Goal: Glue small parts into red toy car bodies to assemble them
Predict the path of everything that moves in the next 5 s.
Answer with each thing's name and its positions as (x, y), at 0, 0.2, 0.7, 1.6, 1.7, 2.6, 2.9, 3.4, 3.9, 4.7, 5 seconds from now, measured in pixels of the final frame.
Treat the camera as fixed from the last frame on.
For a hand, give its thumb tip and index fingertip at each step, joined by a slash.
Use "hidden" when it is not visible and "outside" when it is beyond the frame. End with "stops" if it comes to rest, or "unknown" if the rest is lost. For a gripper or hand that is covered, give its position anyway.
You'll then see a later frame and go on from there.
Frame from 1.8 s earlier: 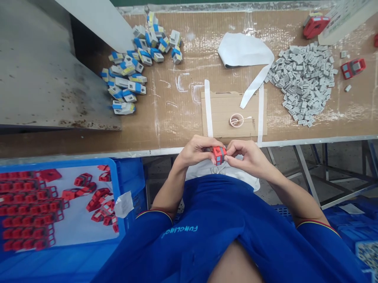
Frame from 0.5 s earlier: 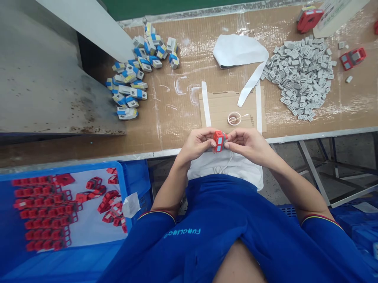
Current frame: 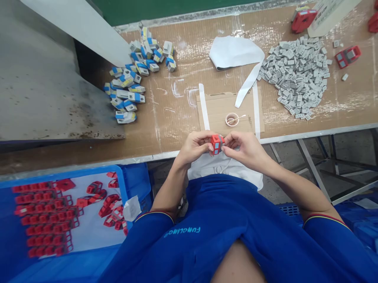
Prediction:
red toy car body: (217, 144) (215, 137) (217, 139) (223, 138) (221, 139) (218, 139) (217, 142) (211, 141) (208, 140) (203, 138) (202, 141)
left hand: (217, 149)/(221, 141) (217, 151)/(221, 131) (217, 150)/(223, 133) (222, 150)/(220, 131) (220, 150)/(218, 131) (224, 159)/(224, 127) (222, 155)/(226, 134) (216, 155)/(220, 132) (212, 153)/(215, 131) (207, 155)/(204, 129) (208, 159)/(206, 131)
right hand: (222, 148)/(224, 150) (221, 143)/(220, 145) (223, 145)/(223, 151) (224, 147)/(224, 131) (225, 146)/(223, 132) (225, 145)/(226, 147) (224, 149)/(225, 155) (218, 145)/(219, 150) (218, 140)/(218, 150) (212, 140)/(212, 146) (211, 143)/(214, 150)

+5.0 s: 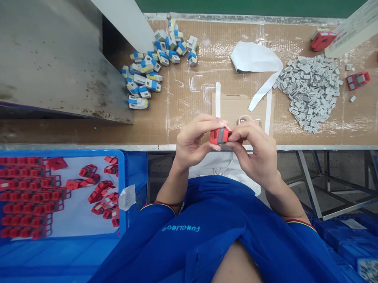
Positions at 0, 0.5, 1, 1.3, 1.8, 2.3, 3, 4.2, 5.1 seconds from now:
red toy car body: (220, 136) (221, 138) (222, 135) (223, 131) (232, 138) (234, 140) (232, 136) stops
thin glue applicator stick: (253, 121) (253, 121) (253, 121) (253, 121) (250, 121) (249, 120) (251, 126) (244, 128) (243, 134)
left hand: (224, 154)/(227, 127) (224, 153)/(226, 129) (225, 153)/(222, 128) (220, 145)/(220, 124) (234, 150)/(236, 132) (236, 150)/(238, 135) (234, 145)/(237, 130) (235, 144)/(237, 130) (234, 142)/(236, 128)
right hand: (228, 140)/(230, 147) (230, 137)/(229, 148) (226, 141)/(232, 144) (247, 136)/(255, 132) (253, 120)/(250, 121) (255, 118)/(251, 120) (260, 124)/(259, 122) (247, 127)/(244, 128) (245, 132)/(243, 135)

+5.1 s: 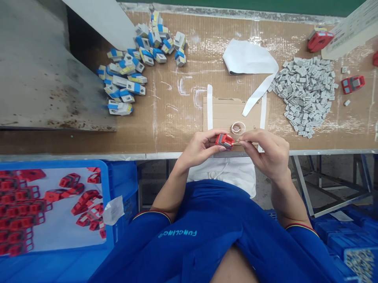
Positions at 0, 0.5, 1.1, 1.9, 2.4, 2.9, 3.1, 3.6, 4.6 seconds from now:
red toy car body: (225, 141) (225, 142) (224, 142) (213, 142) (180, 148) (173, 141) (173, 141) (197, 150) (207, 141)
thin glue applicator stick: (237, 142) (233, 141) (236, 145) (241, 130) stops
white, blue and yellow toy part: (180, 57) (180, 57) (180, 57) (180, 57) (181, 57) (181, 64) (188, 99) (206, 151) (220, 146)
left hand: (228, 150)/(230, 135) (227, 152)/(231, 136) (224, 152)/(230, 136) (215, 152)/(216, 137) (182, 157)/(185, 139) (172, 149)/(181, 132) (164, 152)/(185, 129) (184, 159)/(209, 132) (219, 156)/(214, 133)
right hand: (239, 143)/(236, 146) (234, 142)/(232, 145) (241, 146)/(238, 147) (276, 103)/(258, 104) (183, 59)/(175, 57) (172, 69)/(175, 66) (187, 101)/(175, 77) (212, 161)/(198, 133) (213, 154)/(219, 140)

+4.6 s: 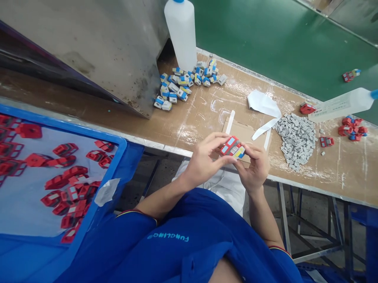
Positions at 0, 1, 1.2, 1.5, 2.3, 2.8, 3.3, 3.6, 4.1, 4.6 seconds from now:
red toy car body: (230, 146) (253, 161) (253, 162) (259, 162) (260, 158) (261, 159) (261, 160) (262, 161) (261, 161) (256, 159)
white, blue and yellow toy part: (239, 153) (255, 172) (254, 172) (260, 174) (261, 169) (263, 171) (266, 172) (267, 172) (267, 172) (261, 170)
left hand: (239, 158)/(235, 143) (252, 184)/(258, 154) (253, 184)/(258, 155) (259, 186)/(259, 154) (260, 178)/(261, 151) (261, 178)/(263, 153) (258, 176)/(262, 153) (259, 178)/(262, 154) (256, 177)/(265, 154) (253, 175)/(256, 152)
right hand: (229, 158)/(241, 148) (287, 164)/(252, 161) (286, 166)/(251, 156) (280, 165)/(255, 146) (286, 160)/(254, 145) (288, 159)/(252, 148) (310, 166)/(257, 156) (310, 165)/(258, 157) (293, 161)/(256, 158) (287, 157)/(252, 155)

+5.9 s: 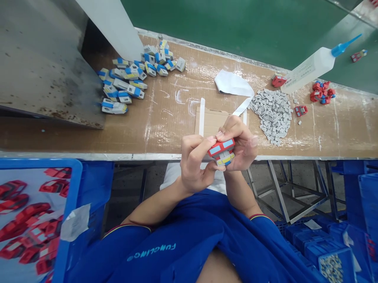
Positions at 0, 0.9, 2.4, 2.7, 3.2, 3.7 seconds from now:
red toy car body: (221, 147) (221, 148) (218, 148) (218, 148) (215, 145) (208, 138)
white, blue and yellow toy part: (226, 159) (224, 160) (222, 160) (221, 160) (218, 157) (211, 153)
left hand: (221, 163)/(218, 139) (225, 169)/(217, 142) (222, 169)/(213, 142) (224, 174)/(213, 142) (217, 166)/(210, 137) (207, 162)/(203, 131)
right hand: (252, 138)/(219, 144) (247, 135)/(218, 144) (238, 130)/(213, 141) (246, 134)/(214, 144) (221, 127)/(207, 136) (238, 136)/(210, 129)

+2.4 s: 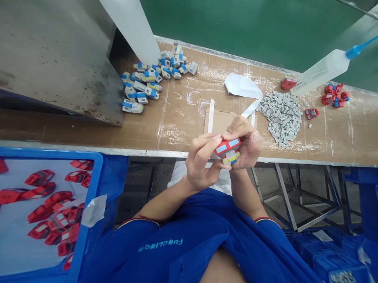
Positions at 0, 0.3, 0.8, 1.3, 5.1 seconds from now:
red toy car body: (227, 147) (227, 147) (222, 144) (217, 137) (261, 18)
white, blue and yellow toy part: (231, 158) (230, 158) (225, 156) (218, 151) (265, 10)
left hand: (231, 167)/(224, 140) (233, 172)/(223, 140) (226, 164)/(220, 135) (217, 159)/(214, 130) unknown
right hand: (247, 130)/(222, 140) (255, 133)/(224, 142) (231, 127)/(216, 136) (248, 136)/(221, 128) unknown

